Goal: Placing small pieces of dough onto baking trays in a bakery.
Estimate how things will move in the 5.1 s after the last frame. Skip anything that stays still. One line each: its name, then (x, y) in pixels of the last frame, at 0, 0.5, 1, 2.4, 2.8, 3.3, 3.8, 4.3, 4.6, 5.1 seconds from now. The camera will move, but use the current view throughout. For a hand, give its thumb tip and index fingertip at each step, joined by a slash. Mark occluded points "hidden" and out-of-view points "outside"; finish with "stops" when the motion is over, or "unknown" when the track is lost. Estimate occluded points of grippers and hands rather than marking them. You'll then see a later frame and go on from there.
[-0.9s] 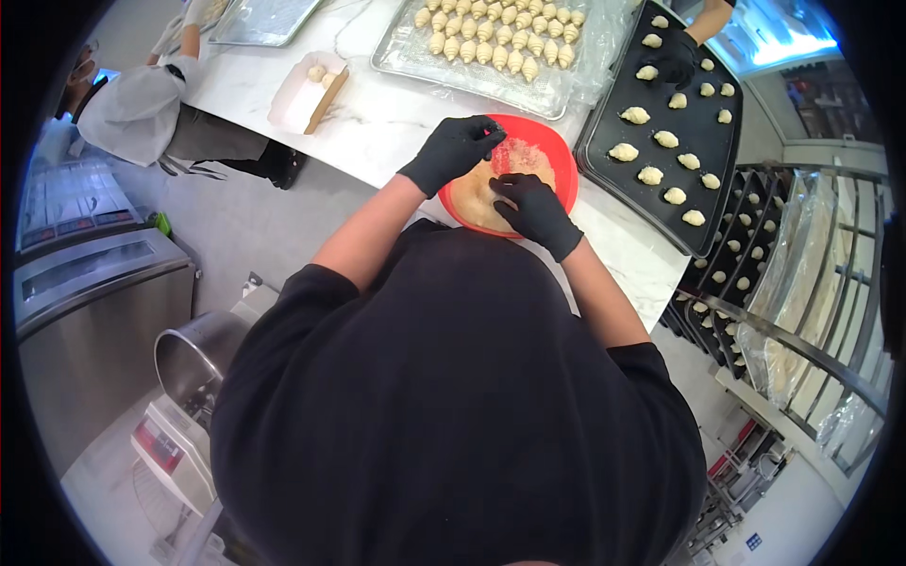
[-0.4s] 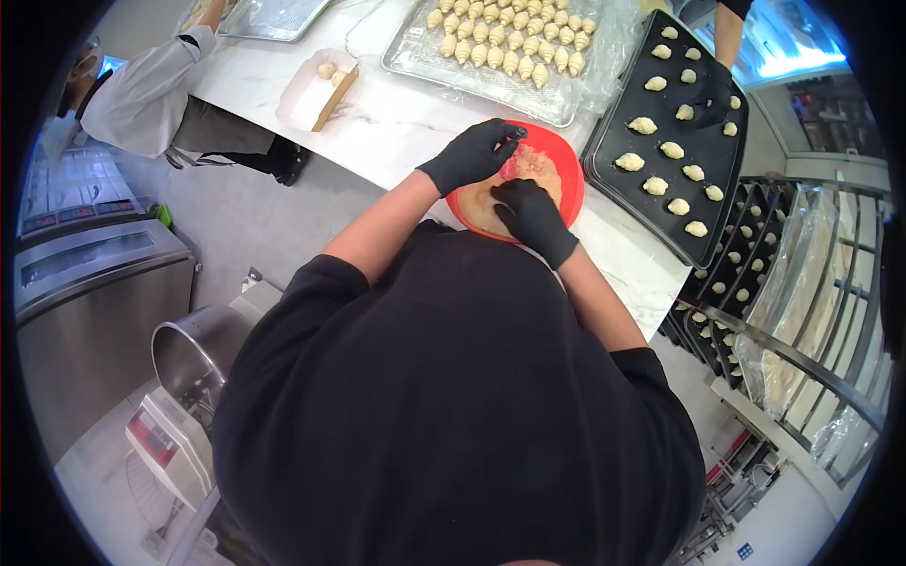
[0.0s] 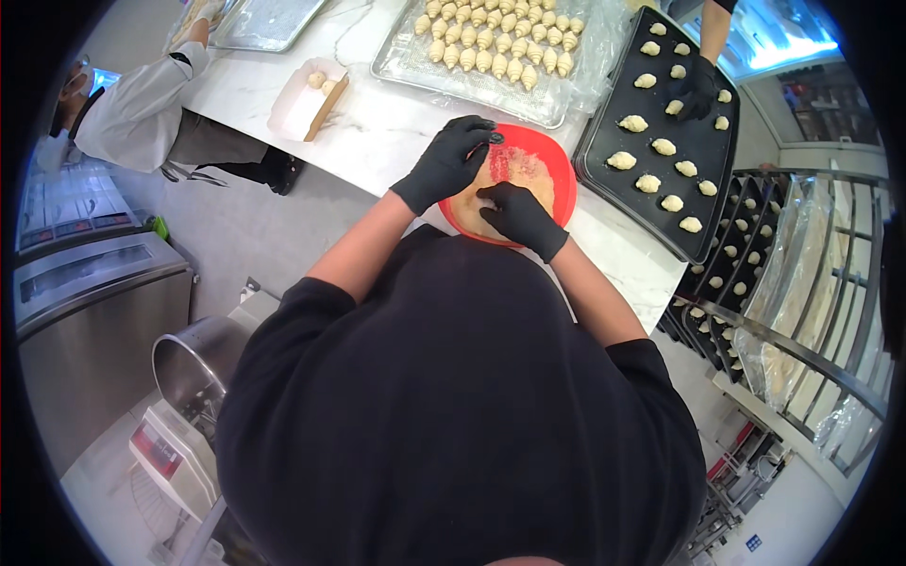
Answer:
small rolled croissant dough piece: (491, 204) (518, 185) (509, 179) hidden hidden (688, 132) (694, 128) stops
small rolled croissant dough piece: (436, 50) (436, 50) (436, 50) (436, 50) (436, 50) (436, 50) (455, 60) (437, 45) (515, 116) (515, 160)
left hand: (482, 149)/(500, 135) (486, 178)/(505, 153) (505, 196)/(505, 173) (483, 140)/(490, 120) (461, 146)/(467, 126) (462, 101)/(460, 87) (444, 32)/(429, 27) (451, 51)/(430, 42) (521, 122)/(510, 107) (507, 150)/(508, 149)
right hand: (490, 211)/(483, 200) (534, 180)/(517, 184) (531, 172)/(516, 169) (664, 107)/(660, 101) (680, 120)/(676, 113) (688, 136)/(683, 123) (565, 194)/(560, 179) (532, 177)/(525, 168) (528, 151)/(524, 128) (509, 165)/(514, 145)

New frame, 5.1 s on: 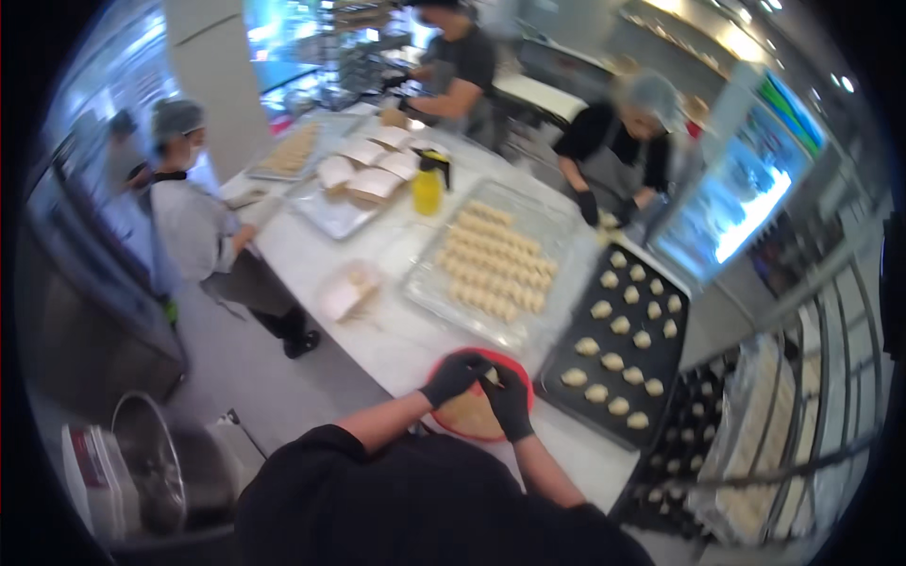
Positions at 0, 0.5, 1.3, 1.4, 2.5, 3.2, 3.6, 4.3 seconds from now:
small rolled croissant dough piece: (491, 375) (499, 385) (473, 399) (479, 401) (484, 392) (478, 383) (497, 384) (632, 375)
left hand: (486, 367)/(488, 367) (471, 359)/(477, 349) (474, 363)/(481, 354) (475, 364)/(481, 355) (470, 391)/(486, 371) (470, 397)/(473, 381) (476, 398)/(484, 376) (514, 388)/(513, 381)
right hand: (486, 379)/(492, 364) (496, 391)/(495, 385) (471, 410)/(466, 402) (476, 411)/(472, 404) (493, 387)/(483, 394) (488, 392)/(494, 376) (499, 385)/(495, 380) (638, 380)/(634, 373)

